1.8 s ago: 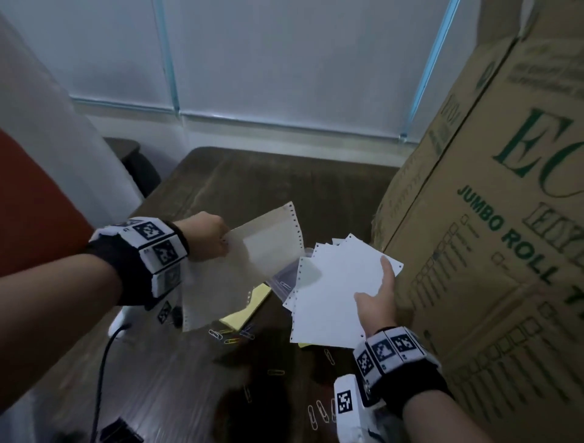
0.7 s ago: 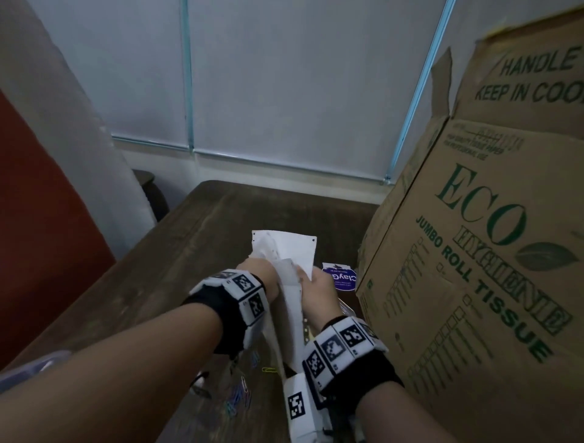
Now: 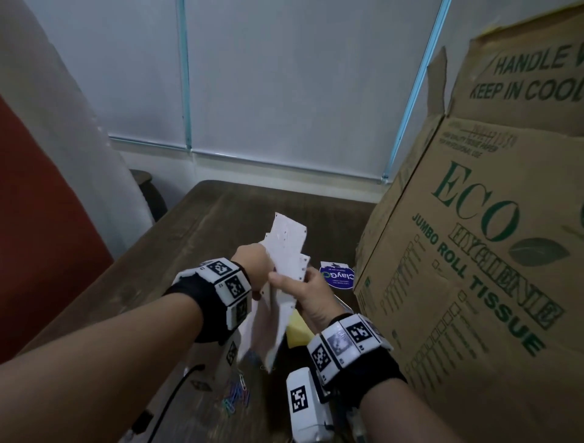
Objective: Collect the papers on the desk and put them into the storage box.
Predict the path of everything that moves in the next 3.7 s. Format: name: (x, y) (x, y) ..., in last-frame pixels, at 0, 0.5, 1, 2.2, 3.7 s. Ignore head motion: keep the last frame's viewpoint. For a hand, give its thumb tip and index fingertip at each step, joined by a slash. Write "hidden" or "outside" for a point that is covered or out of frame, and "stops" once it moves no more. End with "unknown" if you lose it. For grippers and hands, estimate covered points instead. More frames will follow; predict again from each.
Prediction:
stack of white perforated papers: (277, 281) (287, 288) (275, 282) (297, 250) (275, 281)
single perforated paper sheet: (267, 306) (279, 294) (264, 294) hidden hidden
left hand: (267, 259)/(265, 269) (271, 243)/(270, 256) (254, 224)/(260, 256) (255, 301)/(260, 278) (255, 229)/(260, 245)
right hand: (265, 280)/(271, 265) (288, 283)/(300, 272) (266, 281)/(269, 270) (300, 237)/(306, 228) (284, 252)/(296, 227)

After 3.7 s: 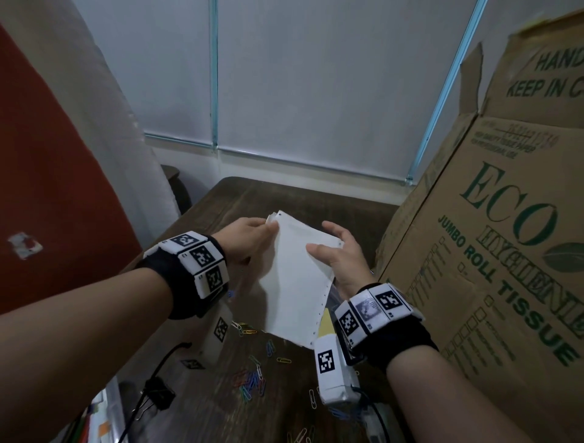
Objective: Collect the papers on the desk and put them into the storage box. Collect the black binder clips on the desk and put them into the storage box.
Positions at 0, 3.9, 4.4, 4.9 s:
stack of white perforated papers: (294, 277) (68, 358) stops
large black binder clip: (159, 393) (159, 393) (195, 371) (230, 350)

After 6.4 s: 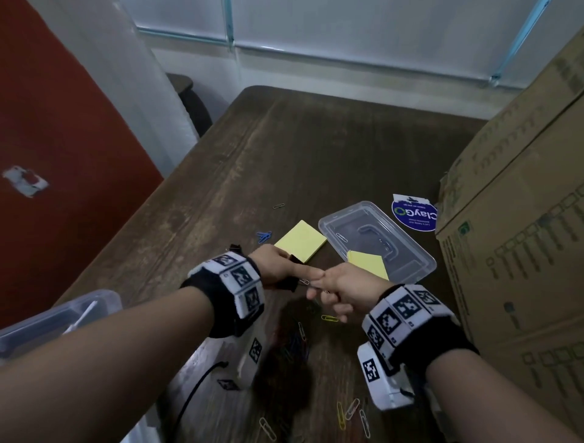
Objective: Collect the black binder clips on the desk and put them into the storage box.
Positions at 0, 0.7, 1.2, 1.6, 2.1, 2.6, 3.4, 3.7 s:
large black binder clip: (290, 277) (344, 302) (335, 323) (338, 286) (315, 304) (290, 299) (244, 272) (191, 255)
small black binder clip: (235, 248) (237, 267) (271, 275) (297, 234) (289, 283) (240, 282) (208, 281) hidden
left hand: (327, 273)/(307, 279) (231, 262)/(226, 261) (271, 263)/(268, 274) (271, 214)/(277, 232) (263, 244)/(257, 272) (235, 292)/(248, 274) (223, 257)/(239, 277) (158, 216)/(180, 239)
right hand: (309, 275)/(307, 294) (330, 266)/(335, 266) (293, 268)/(296, 282) (313, 248)/(299, 240) (294, 272)/(272, 264) (241, 251)/(231, 244) (236, 174)/(198, 187) (147, 209)/(162, 208)

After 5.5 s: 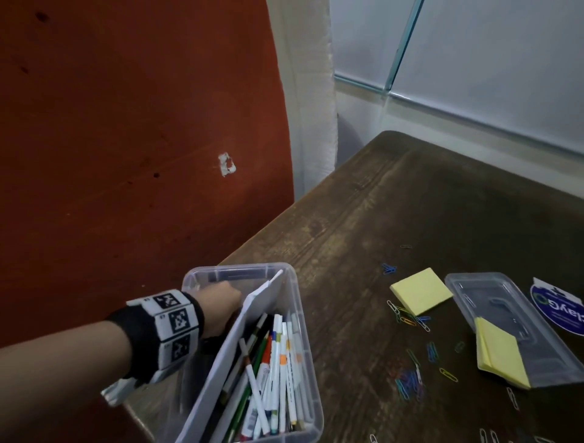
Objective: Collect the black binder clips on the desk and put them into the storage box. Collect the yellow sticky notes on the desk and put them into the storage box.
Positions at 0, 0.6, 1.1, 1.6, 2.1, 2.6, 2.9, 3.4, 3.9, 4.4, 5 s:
yellow sticky note pad: (421, 291) (421, 291) (421, 291) (432, 289) (431, 300) (521, 292) (551, 247) (467, 225) (499, 225) (491, 226) (476, 247)
yellow sticky note pad: (501, 352) (501, 352) (501, 352) (495, 349) (496, 336) (535, 286) (503, 281) (460, 280) (474, 267) (495, 269) (490, 262)

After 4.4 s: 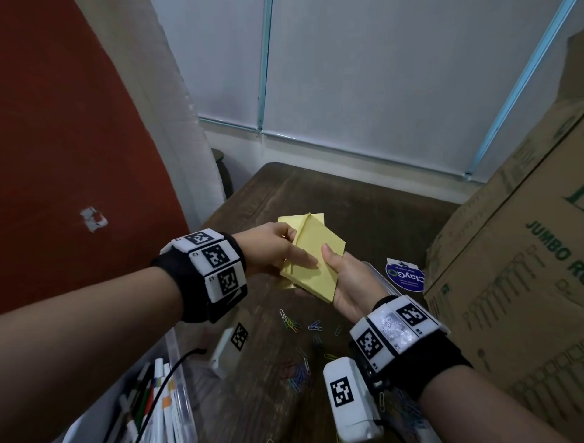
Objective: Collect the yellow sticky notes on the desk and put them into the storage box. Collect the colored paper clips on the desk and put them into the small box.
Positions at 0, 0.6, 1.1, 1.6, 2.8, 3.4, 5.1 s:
yellow sticky note pad: (297, 227) (290, 246) (274, 273) (290, 253) hidden hidden hidden
yellow sticky note pad: (315, 258) (310, 253) (311, 269) (330, 248) hidden hidden hidden
left hand: (313, 266)/(305, 250) (332, 244)/(315, 243) (334, 266)/(329, 256) (349, 220)/(335, 230) unknown
right hand: (318, 246)/(311, 245) (346, 220)/(304, 230) (357, 232)/(304, 241) (327, 244)/(314, 241) unknown

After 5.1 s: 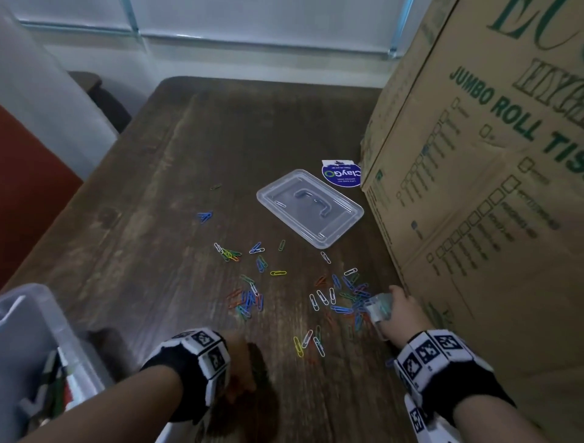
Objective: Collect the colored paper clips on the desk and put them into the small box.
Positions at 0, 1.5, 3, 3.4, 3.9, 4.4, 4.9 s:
small clear plastic box: (380, 311) (268, 268) (235, 247) (242, 248) (266, 224) (287, 226) (295, 216)
pile of colored paper clips: (342, 297) (342, 297) (342, 297) (287, 288) (284, 285) stops
left hand: (251, 385)/(247, 383) (264, 274)/(263, 268) (232, 250)/(232, 246) (241, 239)/(239, 245) (259, 218)/(266, 225) (212, 220)/(205, 205) (240, 223)/(246, 218)
right hand: (376, 313)/(390, 287) (388, 341)/(395, 345) (336, 270)/(340, 261) (290, 263)/(293, 266) (275, 225)/(284, 223) (298, 223)/(295, 214) (306, 218)/(304, 202)

